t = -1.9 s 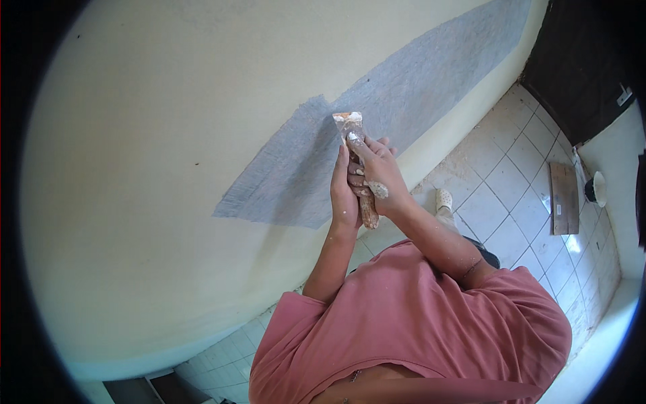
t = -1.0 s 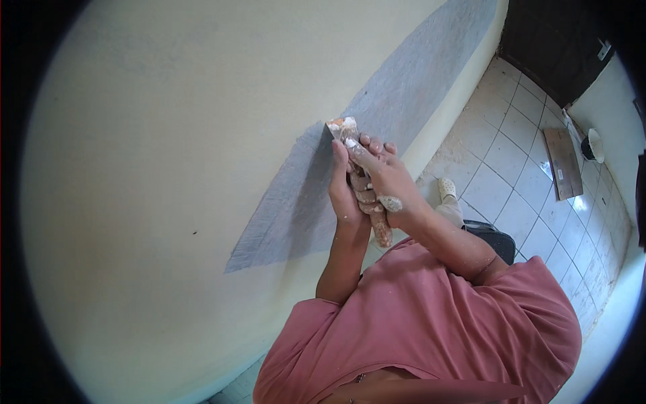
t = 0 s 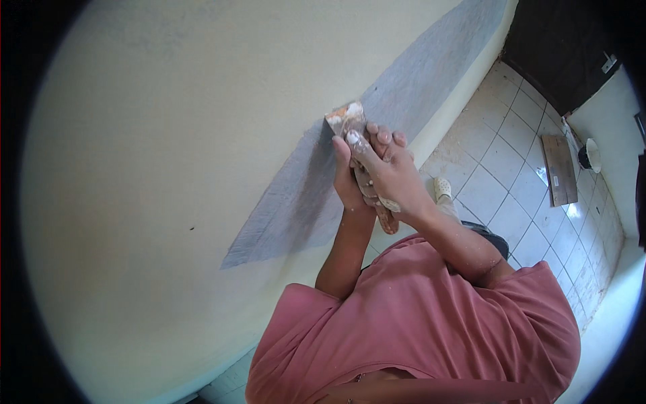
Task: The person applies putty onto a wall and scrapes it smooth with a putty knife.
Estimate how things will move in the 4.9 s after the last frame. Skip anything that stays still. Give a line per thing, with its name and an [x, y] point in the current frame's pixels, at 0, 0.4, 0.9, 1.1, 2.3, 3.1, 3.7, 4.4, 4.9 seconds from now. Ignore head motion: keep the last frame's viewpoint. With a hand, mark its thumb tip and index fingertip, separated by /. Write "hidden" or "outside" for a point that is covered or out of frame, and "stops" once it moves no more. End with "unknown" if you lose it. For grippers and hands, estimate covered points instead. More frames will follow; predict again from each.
putty knife with wooden handle: [362, 162] [364, 163] [365, 151] [363, 151] [372, 158] [383, 159] [369, 163] [382, 151] [364, 156]
left hand: [331, 138]/[374, 130] [333, 144]/[372, 134] [326, 150]/[370, 127] [319, 155]/[365, 125] unknown
right hand: [355, 159]/[351, 161] [357, 144]/[355, 143] [356, 145]/[355, 134] [351, 152]/[354, 142] [357, 157]/[359, 141] [379, 136]/[370, 145] [363, 142]/[358, 138] [369, 145]/[373, 132] [353, 159]/[352, 146]

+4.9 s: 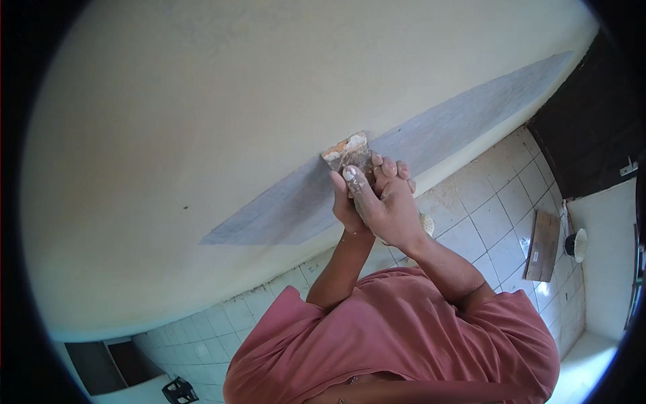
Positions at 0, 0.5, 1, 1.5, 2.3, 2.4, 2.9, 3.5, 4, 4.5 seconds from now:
putty knife with wooden handle: [362, 183] [375, 191] [388, 176] [385, 178] [359, 199] [358, 207] [352, 202] [361, 195] stops
left hand: [320, 180]/[366, 164] [342, 173]/[385, 164] [352, 165]/[396, 155] [356, 159]/[397, 157] [356, 153]/[376, 170] [356, 156]/[375, 173] [355, 148]/[381, 170] [362, 146]/[378, 166] [357, 145]/[381, 167] [371, 147]/[387, 171]
right hand: [351, 183]/[355, 169] [366, 179]/[369, 174] [384, 166]/[385, 164] [377, 170]/[376, 170] [366, 167]/[356, 184] [368, 167]/[362, 184] [363, 163]/[357, 181] [369, 162]/[366, 179] [370, 160]/[367, 179] [374, 158]/[372, 175]

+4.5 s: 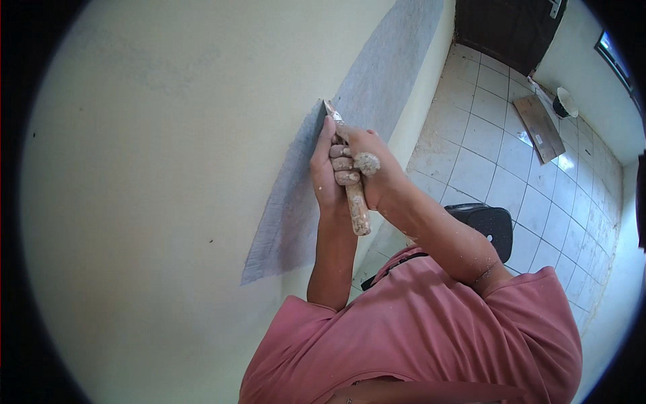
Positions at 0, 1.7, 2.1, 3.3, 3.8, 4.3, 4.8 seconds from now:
putty knife with wooden handle: [347, 162] [371, 159] [370, 152] [376, 144] [382, 145] [462, 134] [450, 78]
left hand: [326, 120]/[350, 129] [352, 131]/[348, 137] [353, 127]/[346, 133] [358, 118]/[354, 133] [361, 122]/[362, 134] [441, 99]/[440, 98] [431, 48]/[432, 49]
right hand: [335, 129]/[341, 141] [378, 181]/[374, 164] [381, 170]/[378, 157] [388, 166]/[385, 158] [401, 171]/[393, 156] [466, 149]/[458, 140] [457, 91]/[447, 82]

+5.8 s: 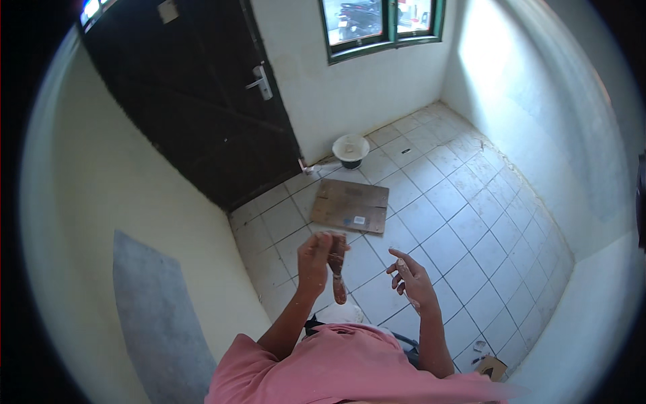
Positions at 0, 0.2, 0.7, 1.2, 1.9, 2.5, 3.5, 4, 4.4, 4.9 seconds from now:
putty knife with wooden handle: [337, 269] [407, 236] [454, 166] [476, 195] [501, 276] [514, 265] [488, 234] [474, 240] [466, 218] [445, 235]
left hand: [320, 231]/[332, 235] [403, 216]/[404, 216] [451, 153]/[446, 151] [469, 205]/[464, 208] [491, 298]/[486, 302] [499, 287]/[491, 286] [477, 242]/[463, 237] [476, 245]/[451, 239] [452, 265]/[426, 264] [498, 257]/[458, 238]
right hand: [397, 261]/[390, 253] [417, 233]/[405, 228] [456, 173]/[446, 176] [481, 190]/[467, 195] [511, 269]/[496, 271] [525, 264]/[512, 265] [500, 231]/[486, 232] [487, 235]/[475, 236] [477, 219]/[465, 217] [462, 254]/[448, 234]

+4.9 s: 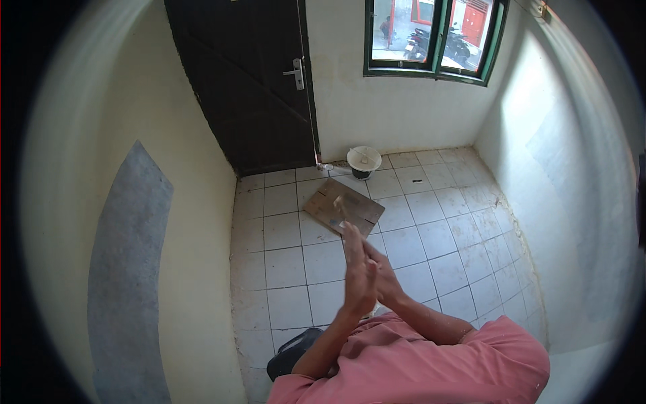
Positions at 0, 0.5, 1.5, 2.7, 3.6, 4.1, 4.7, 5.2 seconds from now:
putty knife with wooden handle: [351, 228] [333, 251] [354, 257] [355, 273] [358, 266] [322, 262] [225, 272] [165, 297]
left hand: [380, 266]/[354, 232] [346, 296]/[327, 255] [349, 279]/[346, 257] [329, 247]/[329, 243] [305, 255]/[328, 244] [272, 280]/[305, 261] [193, 319]/[196, 305] [146, 313]/[146, 307]
right hand: [360, 254]/[357, 231] [338, 277]/[332, 256] [352, 253]/[351, 237] [359, 280]/[355, 285] [367, 274]/[358, 284] [330, 270]/[332, 277] [230, 273]/[228, 273] [167, 289]/[169, 298]

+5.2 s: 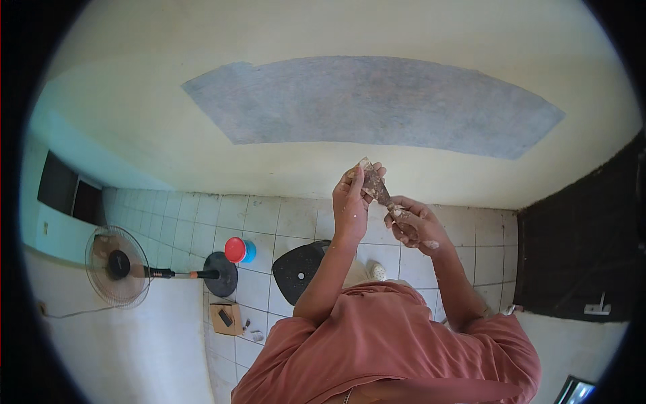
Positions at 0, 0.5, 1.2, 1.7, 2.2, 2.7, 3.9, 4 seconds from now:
putty knife with wooden handle: [387, 201] [390, 187] [402, 246] [376, 224] [375, 216] [382, 213] [344, 191] [335, 184]
left hand: [360, 169]/[368, 162] [359, 156]/[369, 151] [378, 218]/[389, 219] [349, 194]/[366, 199] [350, 189]/[363, 192] [346, 192]/[359, 194] [324, 167]/[336, 172] [316, 159]/[329, 166]
right hand: [397, 209]/[386, 206] [396, 195]/[390, 182] [409, 258]/[407, 247] [385, 239]/[383, 227] [386, 232]/[383, 217] [386, 219]/[378, 227] [354, 190]/[344, 197] [346, 185]/[339, 191]

